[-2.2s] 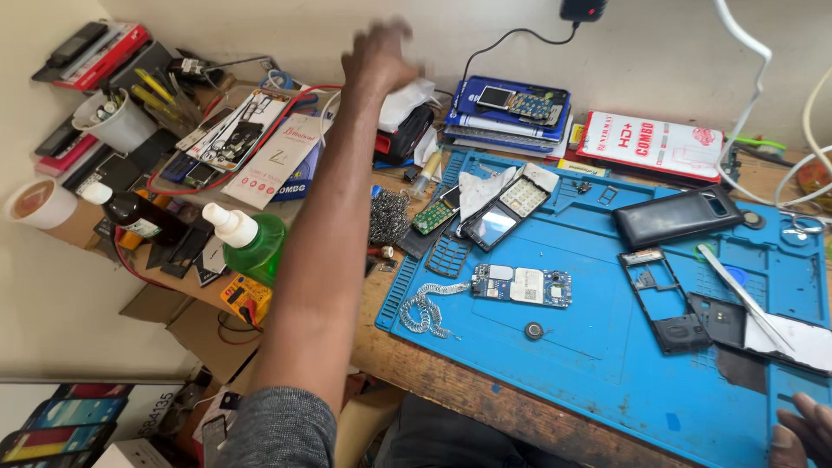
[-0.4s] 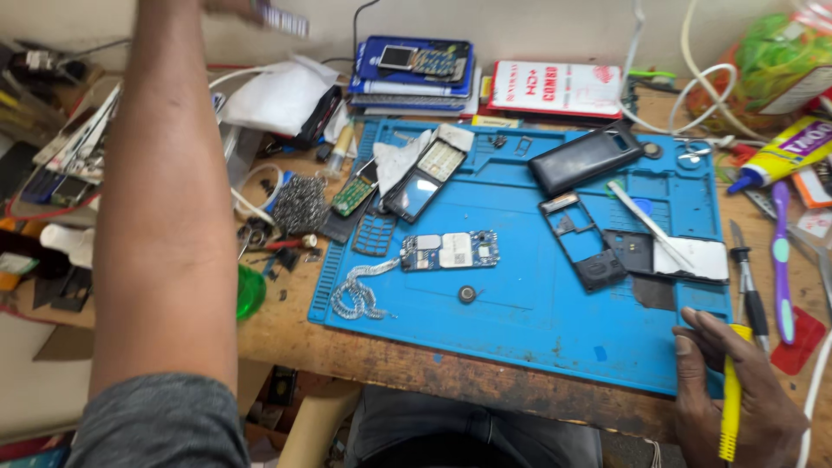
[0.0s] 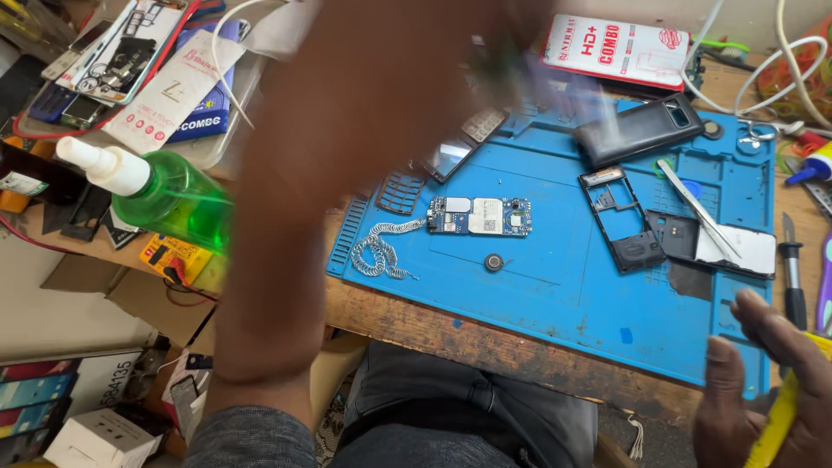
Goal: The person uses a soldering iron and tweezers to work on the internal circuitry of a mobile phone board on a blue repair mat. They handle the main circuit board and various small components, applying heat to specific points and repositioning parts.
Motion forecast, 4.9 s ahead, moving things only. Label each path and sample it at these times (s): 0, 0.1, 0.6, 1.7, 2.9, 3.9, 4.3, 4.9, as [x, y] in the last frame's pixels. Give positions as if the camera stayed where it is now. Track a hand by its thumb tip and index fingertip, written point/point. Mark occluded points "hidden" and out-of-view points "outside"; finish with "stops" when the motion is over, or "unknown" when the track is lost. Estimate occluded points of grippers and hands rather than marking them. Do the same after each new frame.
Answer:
flux paste syringe with green plunger: [553, 88] [592, 226] [588, 184] [434, 159] [442, 162] [559, 184] outside [793, 254]
yellow soldering iron: [786, 403] [739, 385] [654, 267] [708, 237] [703, 232] [636, 264] outside [582, 317]
left hand: [591, 164]/[580, 126] [616, 210]/[613, 181] [582, 195]/[586, 142] [395, 114]/[440, 179] [406, 119]/[449, 187] [572, 177]/[570, 126] [554, 190]/[562, 152] [483, 236]/[494, 193]
right hand: [709, 337]/[754, 328] [655, 325]/[708, 304] [571, 250]/[632, 229] [642, 213]/[684, 211] [635, 214]/[678, 203] [588, 240]/[616, 221] outside [556, 311]/[568, 276]

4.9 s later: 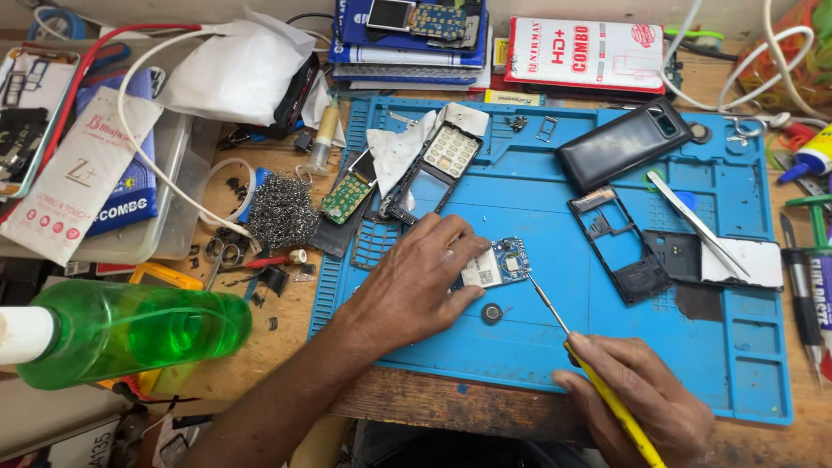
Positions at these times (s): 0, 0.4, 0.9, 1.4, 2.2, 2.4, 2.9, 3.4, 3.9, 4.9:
yellow soldering iron: [605, 387] [618, 358] [627, 331] [624, 332] [622, 331] [622, 331] [620, 330] [623, 330] stops
right hand: [572, 378]/[583, 339] [575, 344]/[574, 313] [584, 326]/[579, 300] [581, 327]/[576, 300] [580, 328]/[573, 298] [578, 327]/[574, 299] [579, 327]/[572, 299] [581, 326]/[575, 297] stops

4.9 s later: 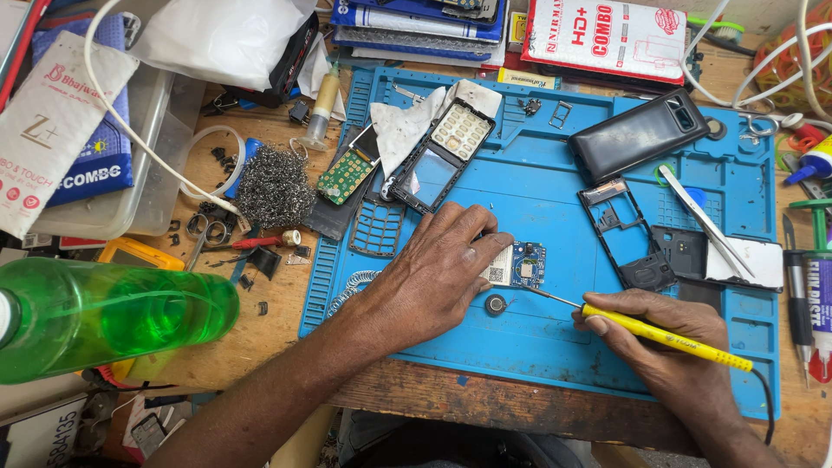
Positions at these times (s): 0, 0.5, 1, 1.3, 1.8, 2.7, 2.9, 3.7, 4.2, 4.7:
yellow soldering iron: [640, 328] [644, 326] [665, 327] [671, 330] [671, 324] [659, 316] [671, 328] [615, 264] [673, 327] [683, 337]
small round black speaker: [494, 304] [494, 304] [495, 306] [508, 294] [530, 272] [521, 269] [518, 263] [526, 260] [515, 251] [511, 258]
left hand: [484, 284]/[507, 241] [485, 284]/[508, 241] [490, 326]/[486, 308] [491, 303]/[490, 298] [535, 273]/[522, 266] [522, 260]/[509, 259] [519, 256]/[506, 257] [530, 261]/[533, 252] [516, 257]/[520, 248] [511, 259]/[529, 250]
right hand: [597, 321]/[589, 293] [600, 321]/[594, 292] [624, 314]/[623, 289] [631, 314]/[629, 285] [610, 301]/[624, 255] [615, 293]/[615, 247] [631, 306]/[623, 262] [550, 266]/[568, 208] [639, 311]/[624, 267] [639, 319]/[630, 294]

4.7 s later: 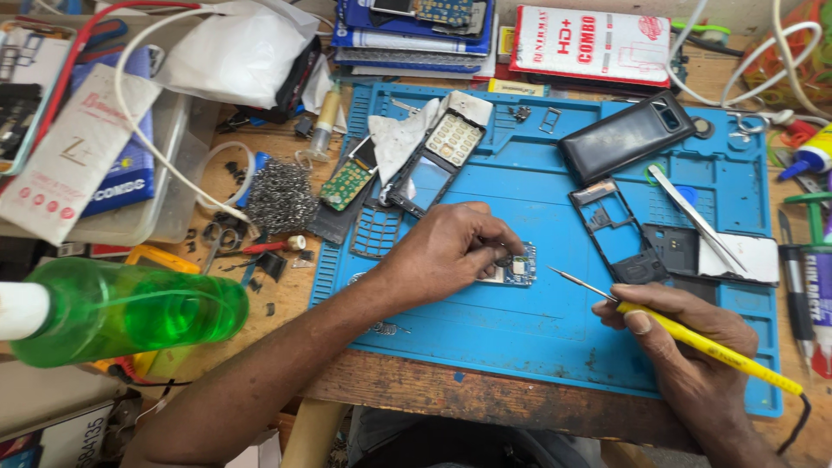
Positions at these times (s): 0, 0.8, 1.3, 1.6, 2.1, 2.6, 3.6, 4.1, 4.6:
yellow soldering iron: [676, 329] [669, 332] [646, 319] [635, 317] [629, 316] stops
left hand: [502, 256]/[519, 247] [499, 262]/[500, 259] stops
right hand: [632, 312]/[622, 288] [624, 323]/[620, 301] [602, 312]/[598, 292] [593, 310]/[587, 289] [586, 312]/[580, 289] stops

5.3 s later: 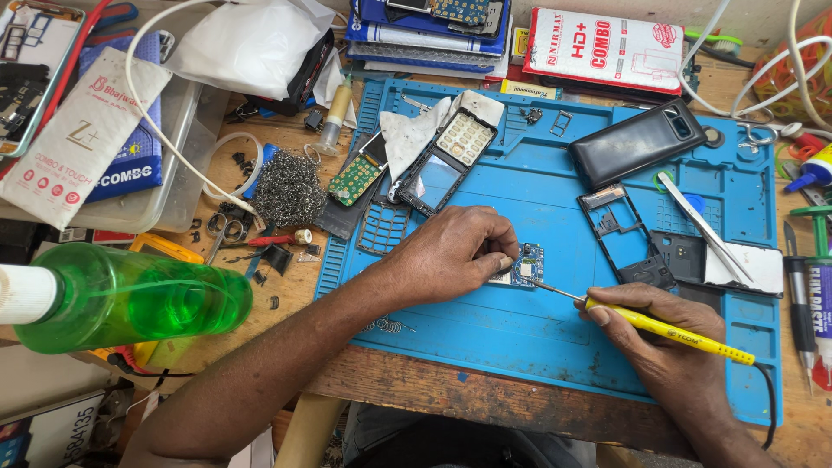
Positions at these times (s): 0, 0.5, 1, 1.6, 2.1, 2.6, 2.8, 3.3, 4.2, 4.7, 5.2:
yellow soldering iron: [642, 321] [644, 321] [684, 319] [694, 323] [675, 326] [657, 321] [651, 322] [642, 321] stops
left hand: [508, 264]/[508, 259] [510, 260]/[520, 250] [488, 290]/[498, 246] [488, 282]/[521, 264] [506, 282]/[527, 263] [499, 275]/[523, 261] [498, 275]/[521, 261] [499, 274]/[522, 261] [483, 270]/[522, 264] stops
right hand: [600, 312]/[593, 292] [602, 312]/[598, 292] [643, 299]/[638, 266] [647, 302]/[647, 267] [626, 306]/[622, 270] [612, 307]/[610, 278] [604, 309]/[602, 281] [596, 311]/[592, 286] stops

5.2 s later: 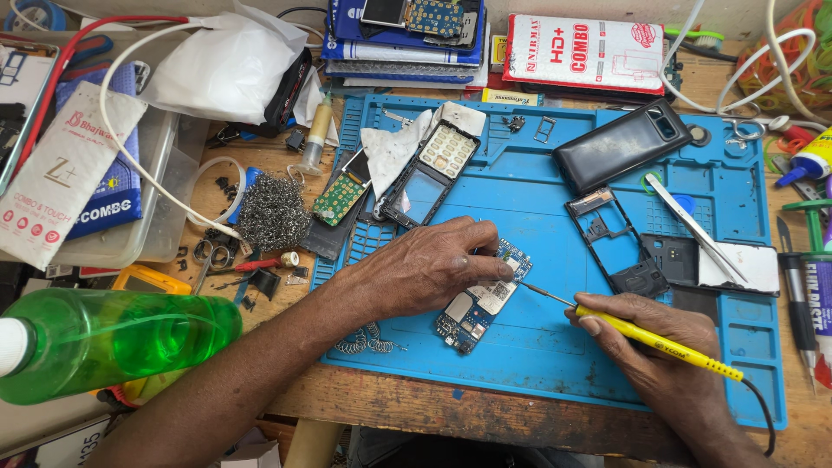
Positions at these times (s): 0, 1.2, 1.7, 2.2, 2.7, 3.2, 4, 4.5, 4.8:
yellow soldering iron: [632, 331] [631, 333] [631, 332] [626, 339] [643, 332] [639, 331] [594, 365] [670, 336] [656, 311]
blue phone circuit board: [484, 296] [484, 296] [484, 296] [484, 296] [484, 296] [484, 296] [511, 301] stops
left hand: [473, 283]/[510, 277] [469, 285]/[509, 275] [470, 285]/[508, 276] [469, 282]/[509, 277] [467, 284]/[508, 277] [469, 284]/[508, 276] [488, 343]/[493, 294] [489, 308]/[508, 275] [502, 290]/[505, 265]
right hand: [588, 324]/[583, 296] [586, 325]/[582, 297] [586, 325]/[580, 296] [584, 329]/[577, 305] [598, 320]/[592, 296] [593, 322]/[589, 294] [550, 359]/[561, 295] [639, 320]/[627, 279] [608, 304]/[607, 273]

